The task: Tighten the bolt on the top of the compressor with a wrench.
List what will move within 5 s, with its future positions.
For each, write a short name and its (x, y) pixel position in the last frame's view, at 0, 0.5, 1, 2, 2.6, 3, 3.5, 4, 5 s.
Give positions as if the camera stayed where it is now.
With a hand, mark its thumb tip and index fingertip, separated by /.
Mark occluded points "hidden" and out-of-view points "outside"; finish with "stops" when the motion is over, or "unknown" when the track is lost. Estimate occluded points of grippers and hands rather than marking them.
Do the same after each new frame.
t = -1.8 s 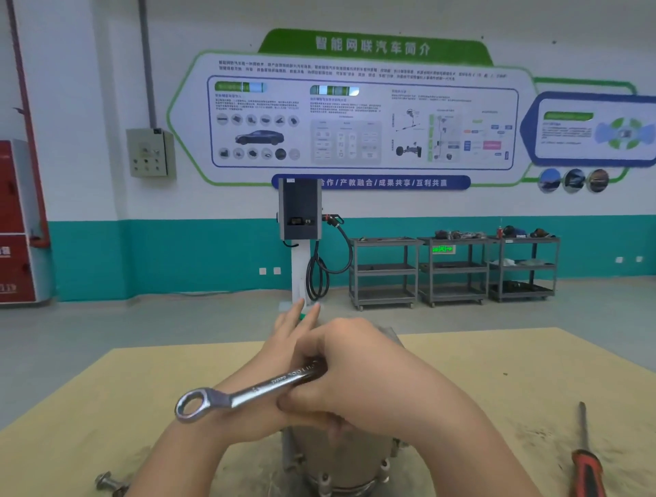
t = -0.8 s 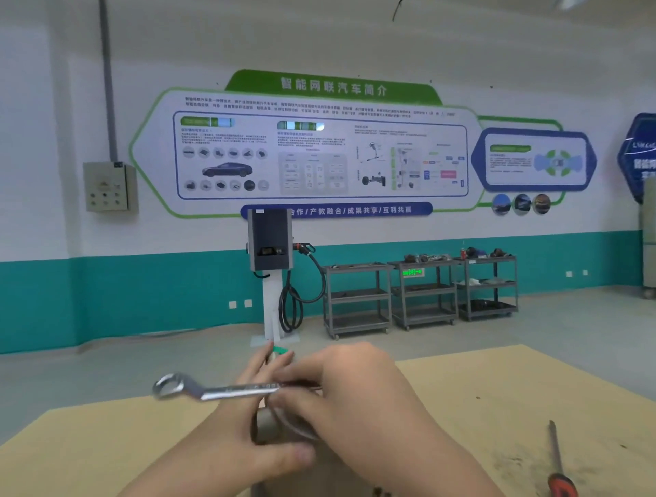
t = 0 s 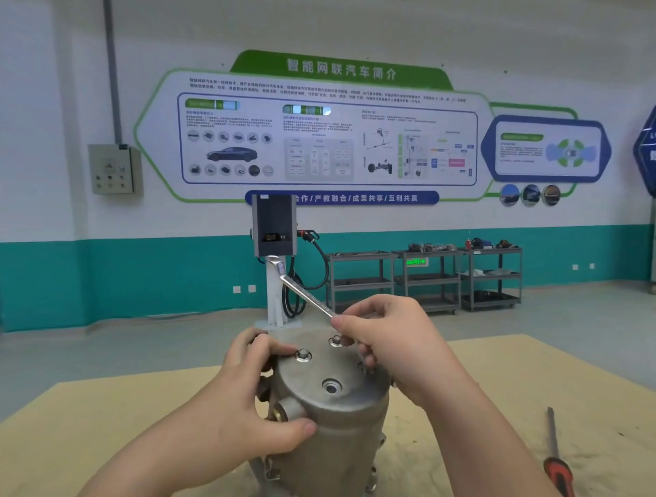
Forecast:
silver ring wrench: (321, 307) (391, 321) (448, 394) (278, 327) (447, 369) (311, 443) (322, 313) (429, 411) (453, 407)
cylindrical metal compressor: (328, 415) (325, 422) (314, 425) (305, 430) (314, 430) (307, 425) (312, 431) (317, 437) (330, 424)
silver flanged hex bolt: hidden (367, 366) (351, 365) hidden (355, 365) (348, 362) (358, 365) (359, 368) (365, 364)
left hand: (314, 432)/(303, 349) (309, 431)/(299, 348) (292, 445)/(281, 342) (280, 442)/(277, 347) (289, 440)/(285, 346) (295, 434)/(286, 342) (295, 431)/(283, 340) (329, 496)/(247, 378) outside/(283, 429)
right hand: (332, 319)/(341, 322) (365, 329)/(363, 327) (440, 349)/(443, 347) (291, 338)/(307, 322) (427, 350)/(410, 333) (358, 446)/(287, 412) (305, 309)/(320, 315) (440, 433)/(427, 439) (468, 395)/(480, 444)

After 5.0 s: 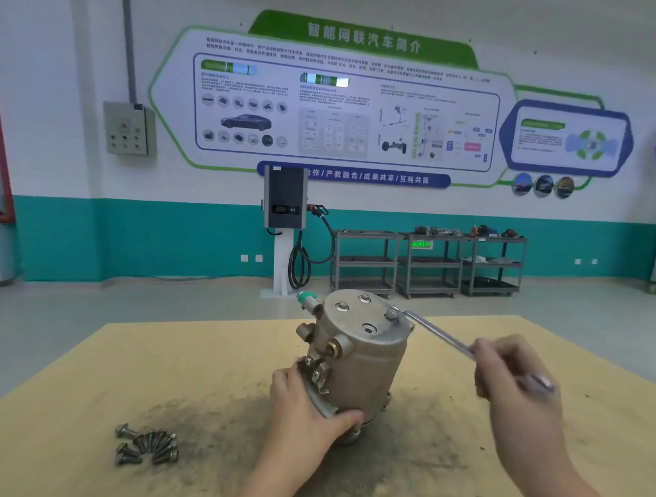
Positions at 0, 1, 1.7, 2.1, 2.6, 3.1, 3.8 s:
silver ring wrench: (458, 346) (430, 352) (357, 283) (451, 314) (312, 318) (427, 299) (334, 281)
cylindrical metal compressor: (356, 362) (340, 368) (344, 363) (355, 366) (343, 374) (351, 365) (341, 368)
silver flanged hex bolt: (393, 314) (374, 317) (380, 321) (394, 319) (379, 316) (389, 320) (378, 318)
left hand: (364, 422)/(317, 363) (345, 425)/(307, 369) (348, 428)/(317, 358) (352, 421)/(313, 357) (347, 425)/(308, 362) (355, 419)/(314, 356) (348, 421)/(302, 366)
right hand: (470, 339)/(476, 371) (449, 358)/(452, 377) (326, 256)/(327, 266) (468, 308)/(460, 291) (276, 323)/(253, 310) (417, 288)/(411, 274) (312, 273)/(313, 267)

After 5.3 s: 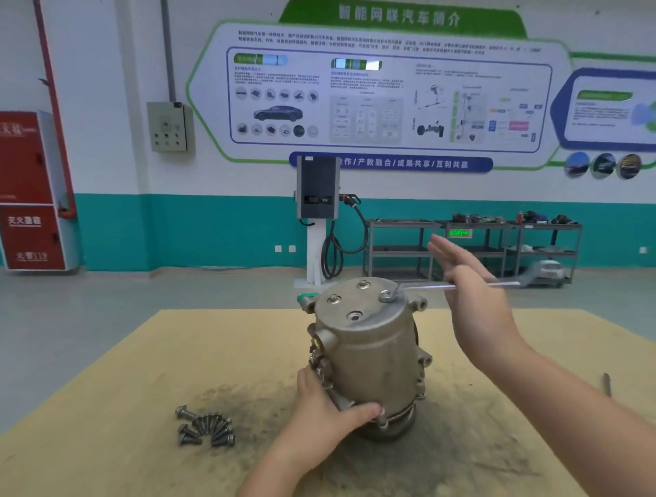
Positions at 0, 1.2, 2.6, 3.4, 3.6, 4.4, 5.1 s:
silver ring wrench: (466, 285) (471, 296) (463, 299) (472, 289) (472, 290) (533, 352) (367, 279)
cylindrical metal compressor: (369, 357) (390, 360) (390, 360) (395, 358) (392, 358) (405, 356) (398, 366)
silver flanged hex bolt: (386, 296) (420, 304) stops
silver flanged hex bolt: (186, 413) hidden (380, 321) (398, 321) (398, 321) (441, 315) hidden
left hand: (382, 408)/(335, 356) (178, 407)/(195, 379) (373, 318)/(378, 303) (411, 359)/(361, 291) (410, 359)/(354, 287) (367, 344)/(379, 347) (339, 346)/(350, 342)
right hand: (446, 275)/(425, 237) (469, 269)/(450, 299) (451, 275)/(438, 308) (440, 279)/(443, 295) (438, 281)/(458, 306) (503, 326)/(495, 326) (334, 271)/(346, 290)

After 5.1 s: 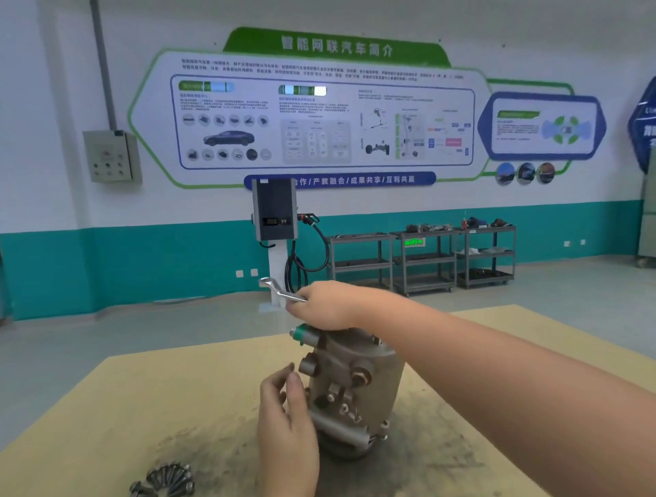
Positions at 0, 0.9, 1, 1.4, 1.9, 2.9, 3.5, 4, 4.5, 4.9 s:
silver ring wrench: (316, 305) (405, 297) (412, 300) (466, 339) (317, 341) (441, 396) (308, 309) (398, 301) (419, 373) (288, 352)
cylindrical metal compressor: (352, 384) (361, 370) (360, 372) (360, 376) (357, 391) (347, 381) (344, 385) (342, 378) (333, 379) (340, 390)
silver flanged hex bolt: hidden (390, 320) (389, 323) (394, 323) (388, 328) (375, 339) (366, 338) (362, 337) (354, 338) (361, 337)
left hand: (292, 374)/(303, 368) (399, 421)/(325, 337) (398, 426)/(319, 339) (378, 411)/(316, 338) (367, 395)/(327, 335) (332, 387)/(313, 357) (361, 410)/(294, 362) (366, 412)/(293, 371) (358, 406)/(294, 378) (373, 412)/(310, 371)
right hand: (284, 301)/(297, 317) (395, 282)/(391, 280) (396, 286)/(390, 289) (471, 311)/(459, 338) (296, 345)/(281, 308) (395, 367)/(367, 366) (303, 315)/(304, 319) (389, 271)/(393, 281) (403, 392)/(405, 392) (283, 347)/(299, 337)

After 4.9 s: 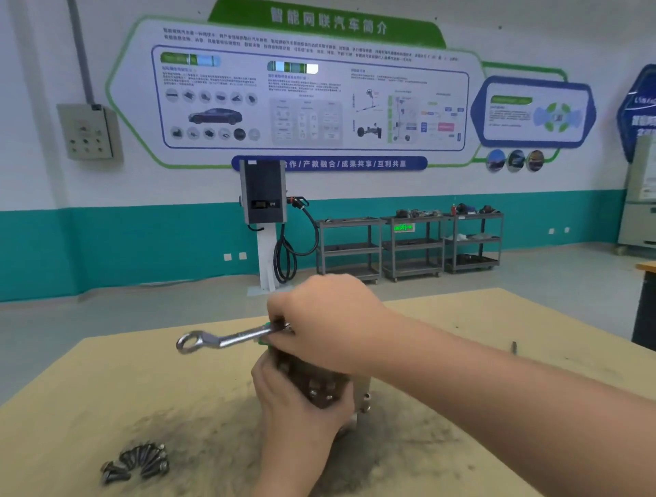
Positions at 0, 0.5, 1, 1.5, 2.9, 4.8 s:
silver ring wrench: (261, 330) (363, 277) (360, 388) (327, 275) (384, 288) (281, 296)
cylindrical metal compressor: (320, 369) (325, 356) (321, 359) (328, 354) (325, 357) hidden
left hand: (351, 390)/(288, 349) (346, 389)/(285, 347) (342, 379)/(281, 349) (339, 389)/(284, 351) (341, 387)/(283, 348) unknown
right hand: (256, 324)/(274, 314) (351, 275)/(350, 278) (331, 367)/(345, 374) (327, 283)/(327, 288) (368, 280)/(387, 286) (287, 293)/(292, 295)

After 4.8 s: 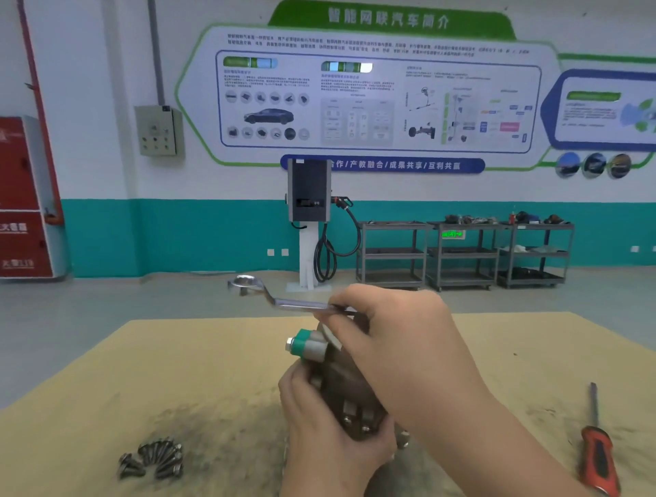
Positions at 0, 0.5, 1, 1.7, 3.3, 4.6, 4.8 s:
silver ring wrench: (308, 305) (365, 297) (438, 287) (413, 280) (409, 323) (480, 307) (509, 379)
cylindrical metal compressor: hidden hidden (332, 374) (334, 376) (351, 384) (366, 376) (361, 376)
silver flanged hex bolt: hidden hidden (336, 321) (339, 320) (350, 345) (391, 335) (390, 337)

